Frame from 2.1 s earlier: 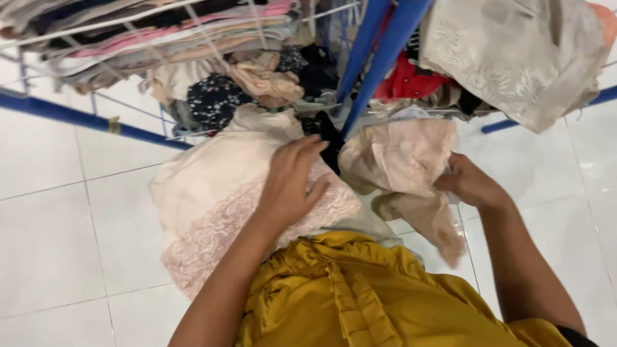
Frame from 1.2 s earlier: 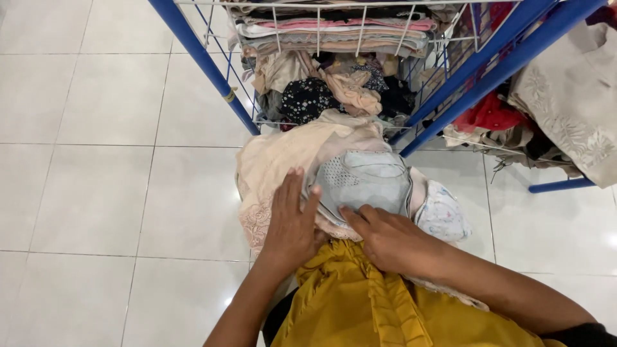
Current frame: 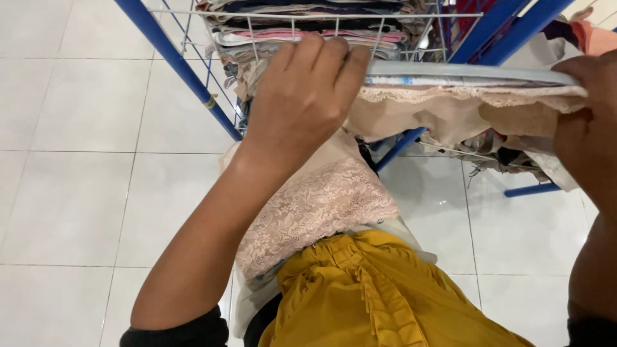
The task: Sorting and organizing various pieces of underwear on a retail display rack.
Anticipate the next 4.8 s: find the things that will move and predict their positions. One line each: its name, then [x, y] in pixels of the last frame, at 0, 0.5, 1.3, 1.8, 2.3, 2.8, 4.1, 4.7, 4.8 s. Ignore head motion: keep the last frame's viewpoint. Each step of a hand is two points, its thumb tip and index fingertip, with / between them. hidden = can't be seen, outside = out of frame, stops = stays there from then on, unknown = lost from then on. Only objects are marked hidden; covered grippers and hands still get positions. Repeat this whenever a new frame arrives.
bunch of light blue and beige underwear: [453, 99] [280, 51] [299, 184] [305, 195] [305, 200] stops
black underwear: [369, 156] [369, 156] [369, 156] [369, 156] [360, 182] [357, 187] [387, 143] [321, 141] [324, 151]
right hand: [575, 96]/[560, 85] [433, 25]/[423, 20] [380, 201]/[364, 189] [343, 178]/[335, 155] [371, 199]/[370, 197] [359, 205]/[357, 205] [393, 124]/[381, 110] [446, 84]/[426, 78] [445, 102]/[420, 93]

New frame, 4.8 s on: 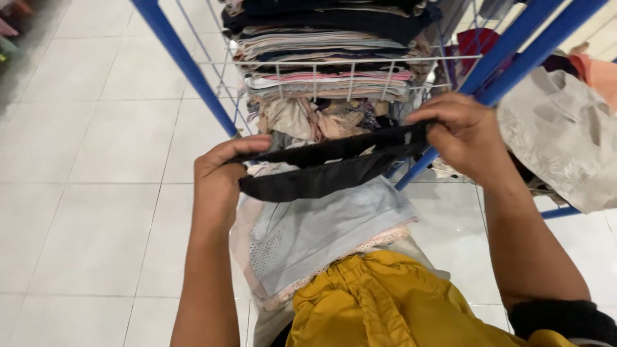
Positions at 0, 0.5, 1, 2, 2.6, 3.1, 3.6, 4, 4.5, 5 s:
black underwear: [337, 166] [421, 190] [573, 172] [531, 124] stops
navy floral underwear: [309, 130] [309, 130] [309, 130] [309, 130] [328, 185] [328, 201] [375, 165] [395, 129] [349, 135] [316, 138]
left hand: [244, 177]/[264, 148] [320, 197]/[348, 190] [513, 136]/[513, 124] [347, 151]/[355, 143] [306, 173]/[314, 159] [302, 179]/[308, 166] [308, 167]/[315, 154] [356, 163]/[343, 128] [251, 131]/[255, 120] [193, 137]/[192, 133]
right hand: [442, 123]/[420, 115] [530, 189]/[513, 176] outside [391, 205]/[386, 198] [335, 208]/[335, 196] [339, 204]/[339, 201] [379, 163]/[375, 160] [431, 118]/[403, 106] [410, 109]/[404, 88] [401, 59]/[401, 63]

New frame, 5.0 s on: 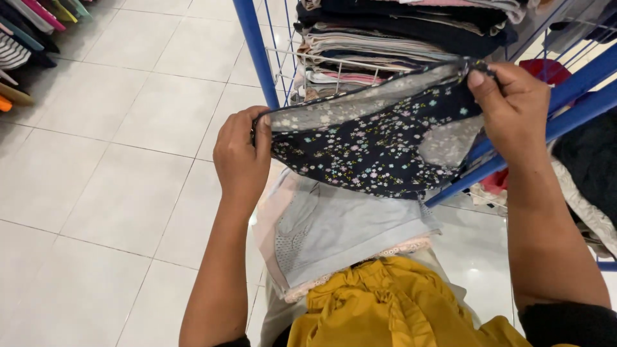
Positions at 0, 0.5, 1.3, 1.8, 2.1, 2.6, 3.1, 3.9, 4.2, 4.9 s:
navy floral underwear: [371, 140] [370, 171] [337, 219] [341, 219] [342, 216] [343, 209] [339, 212] [343, 203] stops
peach underwear: [384, 137] [384, 137] [384, 137] [384, 137] [384, 137] [384, 137] [384, 137] [384, 137] [384, 137] [401, 132]
left hand: [264, 117]/[263, 112] [263, 205]/[273, 201] [270, 270]/[271, 271] [277, 269]/[276, 271] [276, 270]/[276, 273] [264, 241]/[265, 246] [259, 260]/[250, 254] [352, 213]/[343, 182] [363, 175]/[352, 160] [364, 157]/[363, 151]
right hand: [476, 78]/[474, 82] [455, 42]/[458, 51] [433, 193]/[424, 200] [435, 194]/[432, 190] [439, 191]/[432, 184] [436, 186]/[440, 158] [442, 203]/[439, 192] [372, 203]/[370, 175] [398, 165]/[400, 159] [440, 133]/[436, 130]

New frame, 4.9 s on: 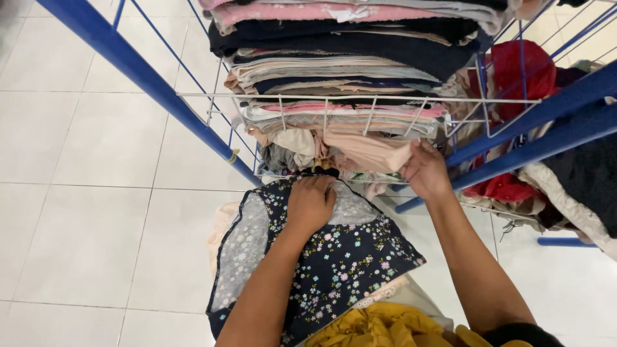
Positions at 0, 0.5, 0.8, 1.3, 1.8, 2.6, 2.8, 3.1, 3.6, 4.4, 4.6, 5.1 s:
peach underwear: [371, 151] [430, 177] [394, 202] [316, 249] [326, 231] [314, 231] [317, 229] [312, 197] [292, 187] [334, 283] [348, 310] [365, 206]
left hand: [333, 191]/[332, 182] [390, 221]/[374, 181] [375, 239]/[368, 208] [278, 291]/[254, 272] [299, 291]/[299, 274] [289, 280]/[290, 264] [241, 261]/[241, 246] [148, 234]/[149, 220] [78, 247]/[79, 250] [273, 217]/[268, 199] [339, 242]/[319, 211] [336, 237]/[334, 213]
right hand: [414, 144]/[410, 141] [486, 135]/[467, 116] [418, 168]/[398, 143] [367, 227]/[360, 212] [376, 181]/[374, 169] [332, 247]/[318, 238] [386, 193]/[372, 178] [446, 126]/[441, 102] [453, 55]/[429, 54] [334, 272]/[315, 227] [326, 238]/[309, 207] [416, 139]/[403, 109]

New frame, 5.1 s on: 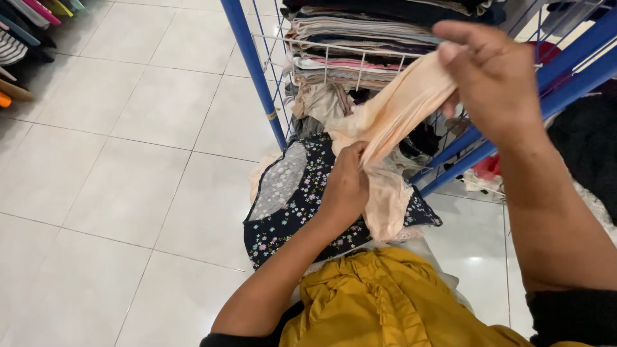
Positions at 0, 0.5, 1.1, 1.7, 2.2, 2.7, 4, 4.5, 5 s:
peach underwear: [390, 130] [411, 100] [368, 102] [335, 199] [313, 209] stops
dusty pink underwear: [349, 107] [349, 107] [349, 107] [349, 107] [349, 107] [349, 107] [353, 118] [365, 118] [409, 138]
left hand: [360, 167]/[362, 143] [260, 112]/[271, 88] [201, 146]/[235, 128] [273, 276]/[288, 248] [312, 206]/[314, 180] [344, 185]/[330, 155] [332, 184]/[324, 159] [327, 186]/[320, 163] [328, 188]/[322, 165]
right hand: [442, 55]/[434, 36] [585, 5]/[548, 14] [513, 69]/[490, 61] [435, 205]/[430, 196] [346, 192]/[349, 163] [340, 185]/[338, 156] [349, 130]/[358, 126] [400, 115]/[397, 117] [454, 119]/[438, 115]

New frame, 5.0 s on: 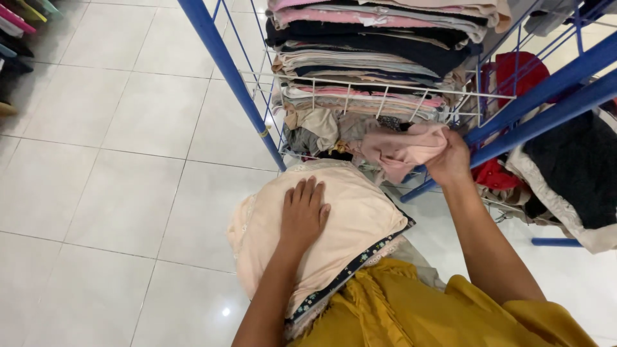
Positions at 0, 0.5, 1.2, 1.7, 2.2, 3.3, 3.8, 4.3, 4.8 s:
dusty pink underwear: [403, 149] [398, 150] [332, 228] [314, 228] [325, 230] [317, 214] [308, 194] [319, 220] [319, 221]
left hand: [328, 206]/[321, 183] [361, 210]/[345, 177] [280, 272]/[277, 253] [318, 285]/[316, 270] [286, 286]/[276, 288] [292, 281]/[278, 271] [233, 238]/[230, 230] [289, 305]/[293, 283] [307, 240]/[297, 214]
right hand: [445, 128]/[430, 125] [456, 94]/[414, 94] [406, 196]/[403, 189] [333, 216]/[316, 202] [329, 176]/[315, 174] [408, 207]/[392, 197] [385, 151]/[383, 147] [411, 210]/[400, 200] [344, 205]/[340, 177]

